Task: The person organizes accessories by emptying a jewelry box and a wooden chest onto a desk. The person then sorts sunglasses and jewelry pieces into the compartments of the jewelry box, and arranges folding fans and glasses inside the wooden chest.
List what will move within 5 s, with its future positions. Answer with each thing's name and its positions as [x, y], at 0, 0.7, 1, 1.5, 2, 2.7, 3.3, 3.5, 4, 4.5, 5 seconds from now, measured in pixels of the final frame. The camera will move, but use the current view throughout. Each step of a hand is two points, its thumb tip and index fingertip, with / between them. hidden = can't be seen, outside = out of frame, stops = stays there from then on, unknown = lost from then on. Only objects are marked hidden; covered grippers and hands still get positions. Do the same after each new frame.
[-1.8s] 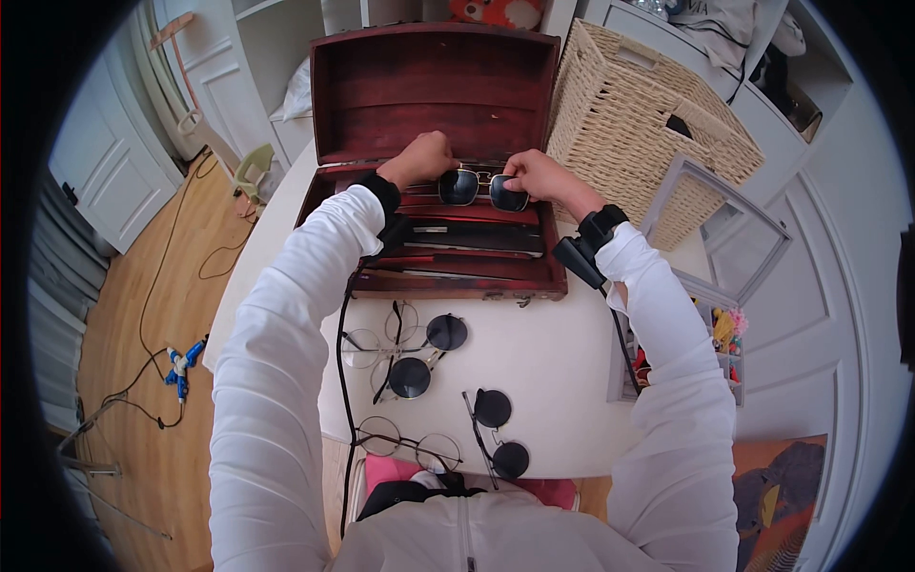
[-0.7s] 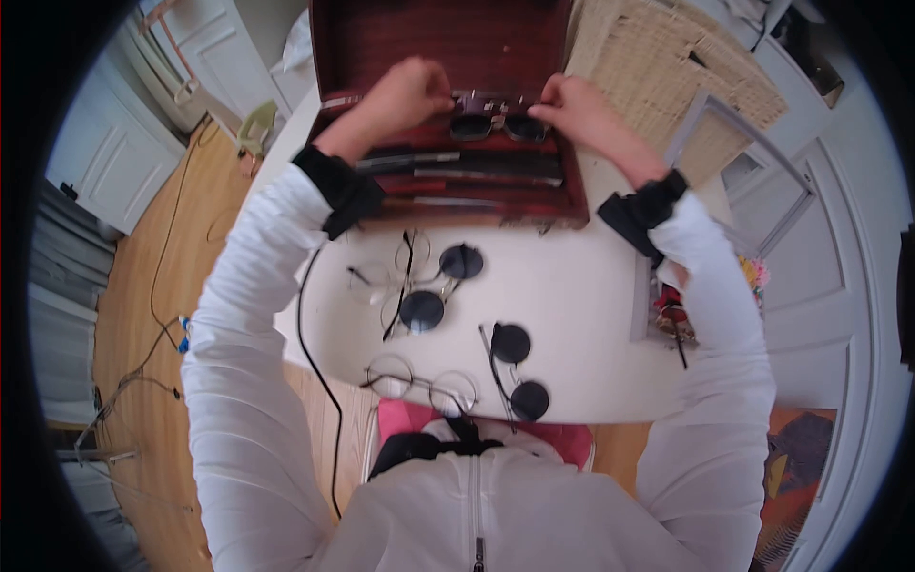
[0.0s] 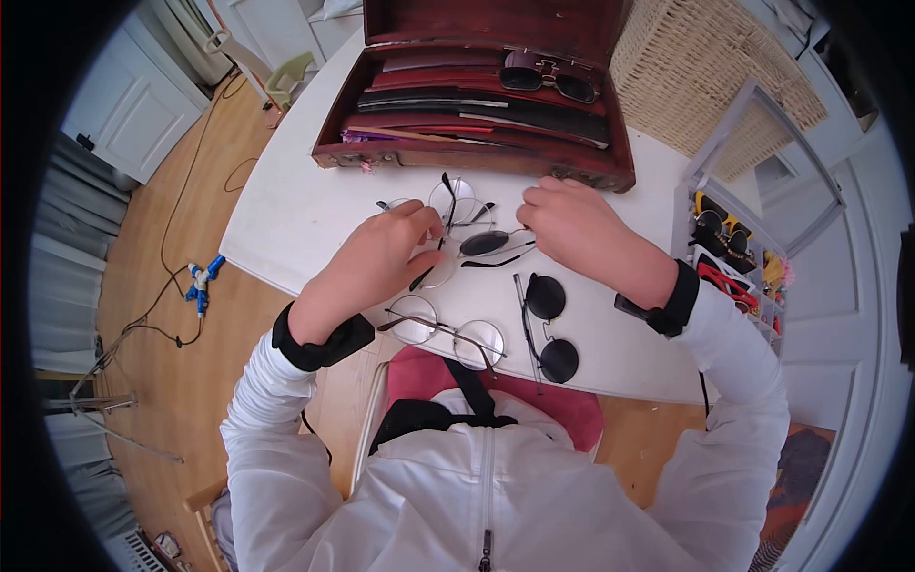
round gold-rimmed dark sunglasses: [460, 250] [514, 88] [564, 55] [550, 98] stops
round thin-wire clear glasses: [446, 226] [446, 226] [446, 226] [446, 226] [446, 226] [434, 228] [556, 112] [555, 124] [548, 129] [542, 135] [542, 135]
round thin-wire clear glasses: [433, 217] [433, 217] [433, 217] [433, 217] [433, 217] [433, 217] [433, 217] [433, 217] [433, 217] [444, 220] [449, 57]
left hand: [440, 257]/[433, 235] [492, 45]/[504, 44] [530, 47]/[520, 41] [509, 91]/[511, 77] [512, 93]/[514, 70] [436, 270]/[409, 243] [518, 107]/[517, 95] [524, 108]/[524, 100] [505, 107]/[501, 74] [423, 241]/[391, 255] [396, 102]/[409, 95]
right hand: [553, 225]/[534, 220] [559, 122]/[549, 71] [602, 65]/[599, 55] [582, 102]/[590, 91] [586, 106]/[606, 94] [477, 210]/[452, 198] [591, 110]/[590, 105] [593, 117]/[596, 117] [585, 117]/[598, 103] [472, 231]/[473, 210] [473, 89]/[492, 52]

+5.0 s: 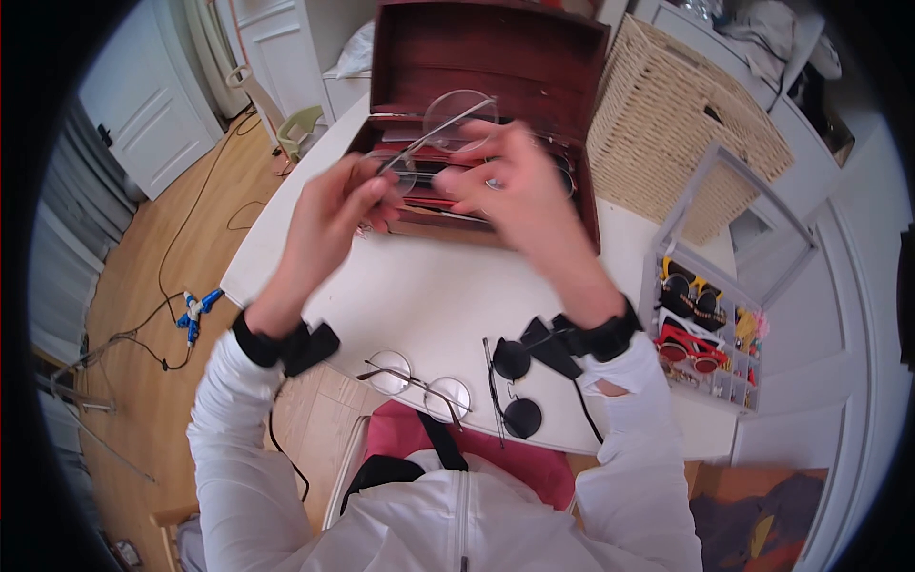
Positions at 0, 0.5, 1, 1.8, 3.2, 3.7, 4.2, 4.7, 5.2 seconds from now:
round thin-wire clear glasses: [429, 144] [426, 117] [432, 135] stops
small round black sunglasses: [515, 388] [515, 388] [515, 388] [530, 351] [427, 152] stops
round clear glasses with dark temples: [417, 386] [417, 386] [417, 386] [435, 347] [461, 332] [456, 329] [394, 305] [393, 170] [417, 165]
left hand: [385, 181]/[397, 174] [399, 117]/[401, 113] [407, 124]/[395, 115] [403, 351]/[408, 327] [397, 150]/[401, 131] [421, 353]/[430, 311] [418, 336]/[430, 324] [378, 163]/[388, 142] [400, 162]/[401, 151]
right hand: [446, 175]/[466, 139] [460, 120]/[456, 119] [464, 123]/[472, 109] [544, 352]/[535, 326] [448, 151]/[456, 134] [499, 337]/[478, 311] [431, 308]/[406, 283] [410, 187]/[424, 176] [446, 168]/[447, 157]

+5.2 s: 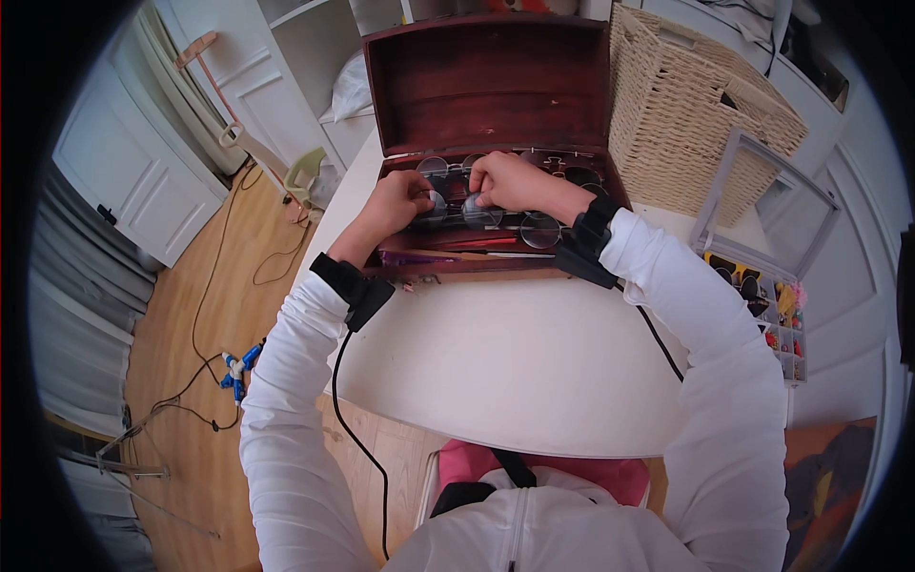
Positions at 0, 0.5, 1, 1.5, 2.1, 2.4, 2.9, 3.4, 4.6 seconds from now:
round clear glasses with dark temples: [455, 209] [453, 170] stops
dark red wooden chest: [493, 153] [493, 153] [497, 153] [501, 132] [503, 119] [503, 121] [501, 113] [503, 112] [724, 183]
left hand: [429, 203]/[427, 190] [425, 221]/[410, 200] [425, 279]/[410, 268] [419, 234]/[407, 225] [418, 202]/[410, 191] [418, 200]/[412, 185] [425, 193]/[417, 184] [420, 196]/[419, 176] [701, 182]/[699, 205]
right hand: [479, 201]/[477, 189] [518, 190]/[526, 176] [627, 272]/[623, 258] [609, 238]/[602, 223] [592, 212]/[589, 205] [589, 208]/[588, 204] [593, 199]/[589, 200] [597, 206]/[600, 200] [801, 350]/[802, 343]

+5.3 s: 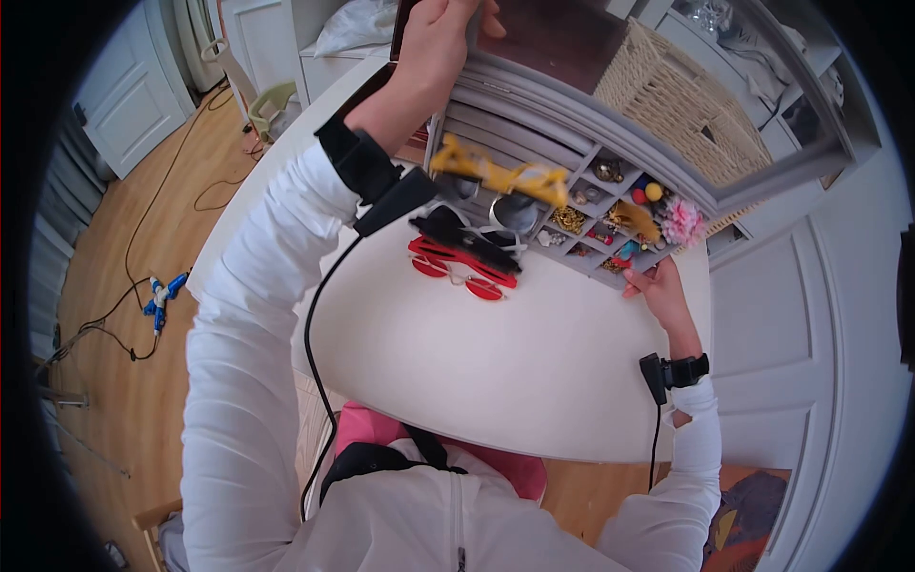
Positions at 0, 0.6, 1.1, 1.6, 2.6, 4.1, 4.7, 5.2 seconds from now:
gray jewelry box with glass lid: [593, 136] [590, 105] [555, 120] [562, 124] [592, 108] [656, 36] [776, 262] [716, 296]
pink fabric flower accessory: [681, 220] [681, 220] [681, 220] [681, 220] [612, 276] [548, 290] stops
left hand: outside/[488, 10] outside [262, 30]/[322, 14] [239, 44]/[317, 35] outside/[358, 14] unknown
right hand: [628, 270]/[634, 252] [636, 247]/[636, 231] [631, 253]/[626, 235] [639, 392]/[640, 354] [623, 310]/[628, 301] [736, 196]/[737, 192] [811, 331]/[809, 328] [746, 351]/[748, 351]

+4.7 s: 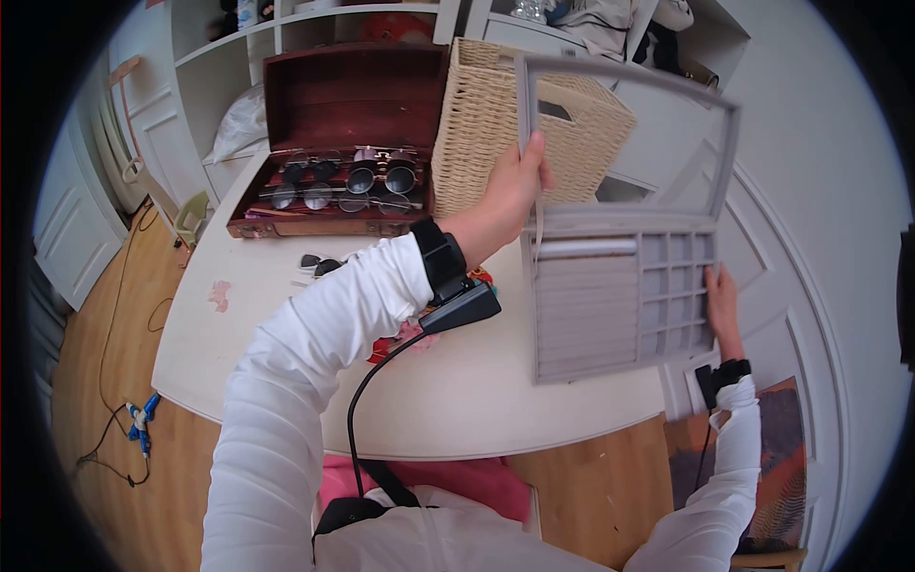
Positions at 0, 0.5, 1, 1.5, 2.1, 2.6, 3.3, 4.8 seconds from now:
gray jewelry box with glass lid: [626, 229] [596, 281] [591, 280] [592, 278] [563, 280] [537, 274] [522, 267] [488, 257]
red cat-eye sunglasses: [328, 320] [328, 320] [328, 320] [328, 320] [328, 320] [328, 320] [328, 320] [266, 310]
bunch of colorful earrings and jewelry: [479, 279] [479, 279] [443, 288] [413, 286] [399, 313] [373, 321] [382, 332] [346, 337]
left hand: [537, 135]/[546, 167] [528, 251]/[513, 226] [486, 309]/[489, 282] [438, 319]/[448, 296] [422, 323]/[422, 279] [393, 328]/[391, 288] [405, 305]/[404, 266] [253, 294]/[266, 271]
right hand: [708, 268]/[709, 266] [660, 314]/[664, 313] [663, 296]/[664, 288] [654, 267]/[647, 270] [637, 274]/[631, 278] [615, 256]/[611, 260] [606, 250]/[600, 249] [573, 233]/[580, 227]

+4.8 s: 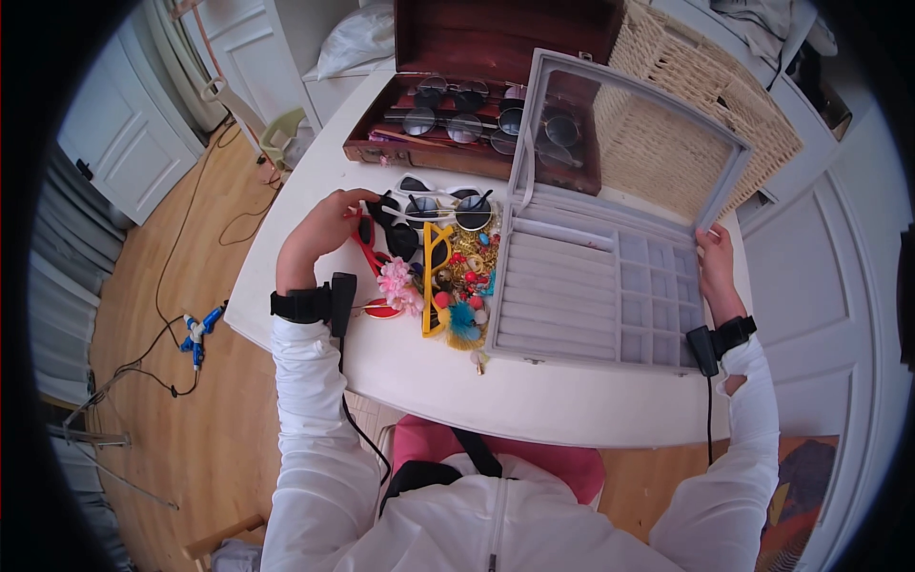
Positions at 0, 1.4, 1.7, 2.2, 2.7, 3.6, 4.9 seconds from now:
red cat-eye sunglasses: [369, 243] [566, 223] stops
black sunglasses with gold trim: [392, 226] [392, 226] [392, 226] [396, 223] [399, 220] [601, 212] [572, 250]
left hand: [355, 224]/[373, 201] [519, 241]/[528, 216] [519, 247]/[531, 214] [462, 174]/[480, 140] [399, 227]/[369, 240] [538, 209]/[547, 176] [497, 367]/[514, 335]
right hand: [700, 227]/[705, 223] [598, 227]/[590, 217] [600, 231]/[597, 218] [662, 208]/[663, 183] [700, 247]/[691, 236] [632, 228]/[624, 212] [699, 323]/[706, 306]

